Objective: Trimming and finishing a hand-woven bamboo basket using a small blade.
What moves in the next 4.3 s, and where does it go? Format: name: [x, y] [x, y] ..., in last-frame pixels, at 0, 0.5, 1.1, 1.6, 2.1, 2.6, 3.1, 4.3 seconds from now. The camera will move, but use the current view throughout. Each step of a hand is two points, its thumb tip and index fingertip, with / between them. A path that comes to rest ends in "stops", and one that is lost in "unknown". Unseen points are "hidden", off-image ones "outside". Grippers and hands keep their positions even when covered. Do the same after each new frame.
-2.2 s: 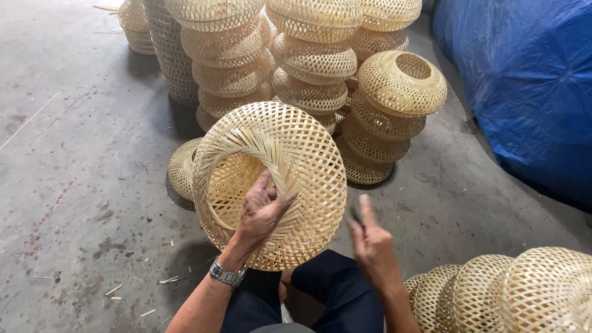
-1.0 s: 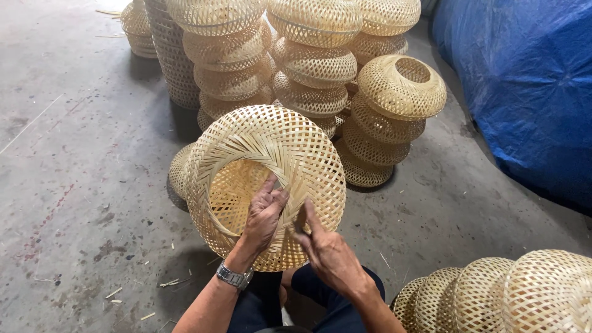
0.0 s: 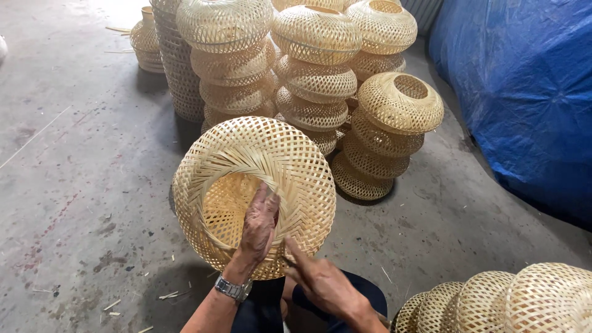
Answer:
round woven bamboo basket: [254, 197] [275, 206] [277, 205] [266, 195] [266, 199] [265, 202] [265, 203] [248, 210]
small dark knife: [302, 268] [355, 269] [359, 285] [349, 258] [336, 241] [329, 236] [380, 223] [338, 246]
left hand: [274, 197]/[272, 180] [301, 209]/[294, 193] [289, 239]/[293, 229] [285, 242]/[283, 222] [287, 247]/[286, 225] [286, 256]/[284, 234] [278, 262]/[275, 244] [294, 213]/[301, 218]
right hand: [291, 268]/[293, 229] [323, 227]/[348, 202] [361, 242]/[360, 238] [346, 257]/[343, 239] [324, 242]/[316, 222] [336, 236]/[326, 222] [370, 223]/[366, 211] [329, 244]/[336, 216]

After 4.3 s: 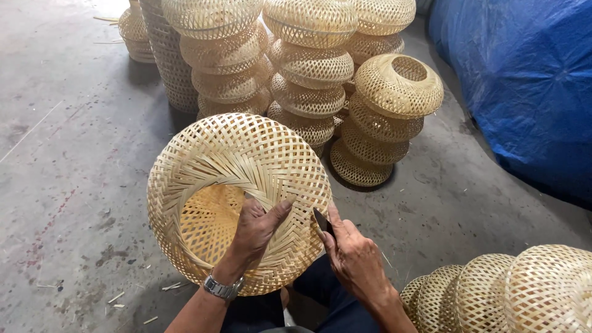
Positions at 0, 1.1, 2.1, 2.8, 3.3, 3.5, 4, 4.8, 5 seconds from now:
round woven bamboo basket: [240, 203] [246, 208] [267, 215] [251, 206] [257, 204] [253, 202] [254, 195] [235, 187] [243, 189]
small dark knife: [333, 237] [339, 246] [350, 255] [351, 264] [318, 264] [325, 282] [333, 255] [336, 276] [352, 280]
left hand: [287, 205]/[294, 210] [290, 212]/[298, 209] [281, 183]/[283, 165] [287, 180]/[282, 169] [280, 177]/[276, 171] [281, 179]/[276, 175] [265, 186]/[260, 181] [264, 193]/[253, 190] [248, 185]/[241, 178]
right hand: [324, 235]/[331, 206] [333, 235]/[336, 210] [341, 236]/[339, 224] [311, 243]/[303, 211] [298, 265]/[290, 234] [312, 240]/[320, 209] [323, 237]/[332, 205] [325, 229]/[328, 205] [354, 232]/[359, 210]

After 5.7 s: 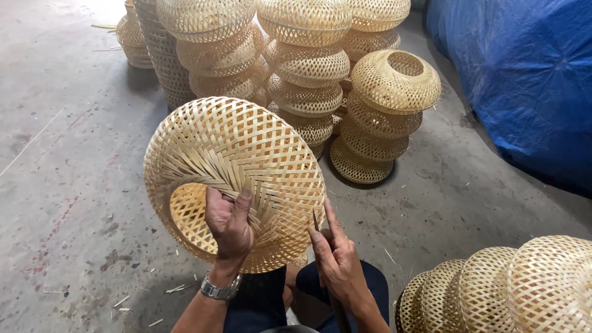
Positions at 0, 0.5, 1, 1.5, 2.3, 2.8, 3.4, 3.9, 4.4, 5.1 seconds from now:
round woven bamboo basket: [235, 184] [236, 193] [260, 207] [277, 193] [285, 203] [273, 196] [260, 185] [258, 185] [254, 184] [270, 202]
small dark knife: [329, 273] [324, 255] [378, 273] [358, 261] [359, 252] [346, 247] [334, 240] [335, 241] [338, 241] [363, 273]
left hand: [247, 189]/[234, 168] [249, 185]/[242, 177] [257, 174]/[260, 160] [271, 179]/[273, 159] [292, 190]/[292, 166] [298, 194]/[288, 175] stops
right hand: [316, 234]/[328, 200] [311, 235]/[314, 204] [375, 224]/[384, 204] [338, 229]/[348, 207] [328, 243]/[335, 215] [344, 242]/[344, 214] [324, 240]/[332, 206] [326, 240]/[332, 208] [328, 239]/[336, 207] [330, 246]/[329, 219]

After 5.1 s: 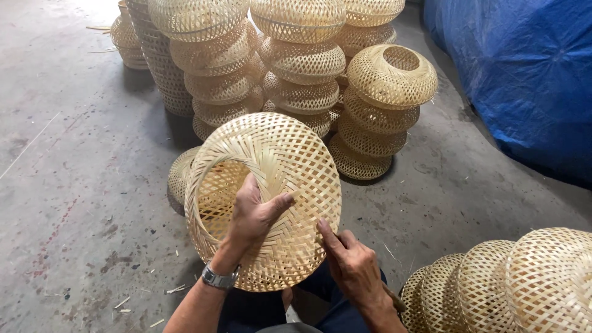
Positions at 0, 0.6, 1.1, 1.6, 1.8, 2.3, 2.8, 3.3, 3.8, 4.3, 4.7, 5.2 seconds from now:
round woven bamboo basket: [264, 202] [273, 198] [276, 195] [276, 197] [275, 196] [275, 190] [273, 190] [280, 190] [281, 196] [279, 194] [276, 184] [270, 186]
small dark knife: [359, 270] [379, 276] [351, 260] [353, 263] [350, 268] [358, 247] [340, 244] [361, 254] [356, 262] [348, 247] [359, 280] [353, 270]
left hand: [290, 193]/[280, 175] [275, 182]/[279, 169] [275, 190]/[278, 172] [275, 196]/[274, 185] [272, 190]/[266, 188] [280, 193]/[282, 177] [286, 201]/[288, 181] [283, 211]/[285, 185] [281, 191]/[279, 172] [276, 196]/[277, 173] [267, 194]/[267, 171] [276, 208]/[273, 181]
right hand: [326, 243]/[323, 217] [384, 228]/[383, 212] [338, 214]/[334, 203] [332, 223]/[325, 217] [329, 233]/[327, 221] [336, 232]/[346, 209] [314, 233]/[322, 216] [337, 225]/[360, 196] [319, 241]/[344, 207] [321, 241]/[337, 209] [353, 246]/[346, 237] [344, 234]/[337, 230]

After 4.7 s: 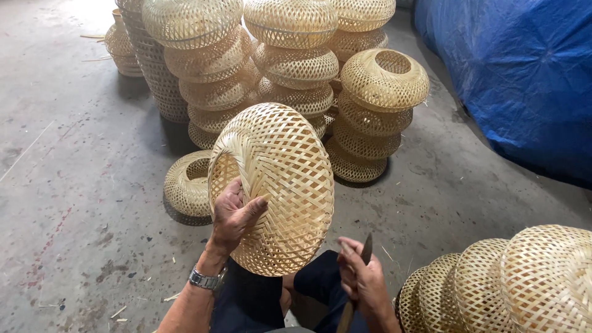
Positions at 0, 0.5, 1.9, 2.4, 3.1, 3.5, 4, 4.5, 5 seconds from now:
round woven bamboo basket: [271, 189] [266, 190] [271, 205] [282, 216] [279, 205] [279, 195] [282, 200] [273, 204] [250, 188]
small dark knife: [356, 282] [350, 272] [376, 246] [370, 232] [375, 249] [351, 263] [353, 262] [365, 258] [338, 234]
left hand: [262, 198]/[262, 176] [272, 213]/[269, 185] [268, 181]/[276, 180] [279, 187]/[291, 181] [282, 194]/[289, 184] [292, 198]/[292, 206] [290, 213]/[294, 209] [296, 225]/[290, 203] [297, 229]/[286, 208]
right hand: [350, 249]/[343, 239] [340, 236]/[333, 232] [349, 238]/[359, 214] [333, 249]/[334, 209] [345, 232]/[354, 203] [321, 240]/[340, 206] [326, 234]/[341, 205] [358, 238]/[363, 214] [328, 233]/[339, 198]

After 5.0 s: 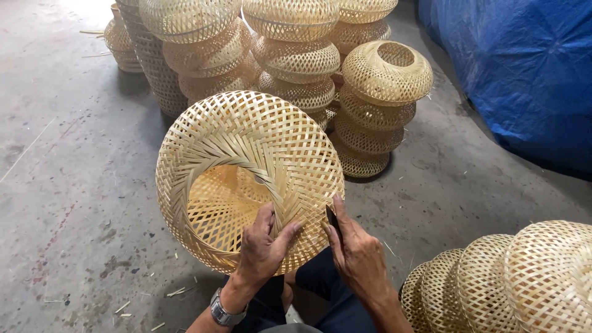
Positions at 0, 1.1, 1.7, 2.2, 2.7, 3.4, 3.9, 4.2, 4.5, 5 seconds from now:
round woven bamboo basket: [250, 183] [261, 188] [270, 213] [270, 196] [272, 198] [273, 192] [264, 176] [258, 177] [268, 179] [271, 190]
small dark knife: [338, 229] [368, 258] [358, 233] [357, 229] [352, 234] [358, 232] [362, 253] [350, 229] [358, 239] [353, 254]
left hand: [297, 224]/[286, 203] [280, 222]/[276, 204] [274, 215]/[268, 199] [282, 220]/[276, 193] [281, 219]/[277, 191] [286, 223]/[278, 191] [300, 228]/[282, 205] [298, 229]/[277, 204] [295, 244]/[272, 219] [259, 220]/[263, 202]
right hand: [328, 228]/[339, 193] [355, 215]/[364, 197] [341, 224]/[344, 207] [339, 231]/[337, 210] [339, 239]/[337, 217] [339, 237]/[339, 214] [335, 228]/[343, 192] [330, 216]/[344, 189] [324, 225]/[350, 186] [313, 236]/[336, 200]

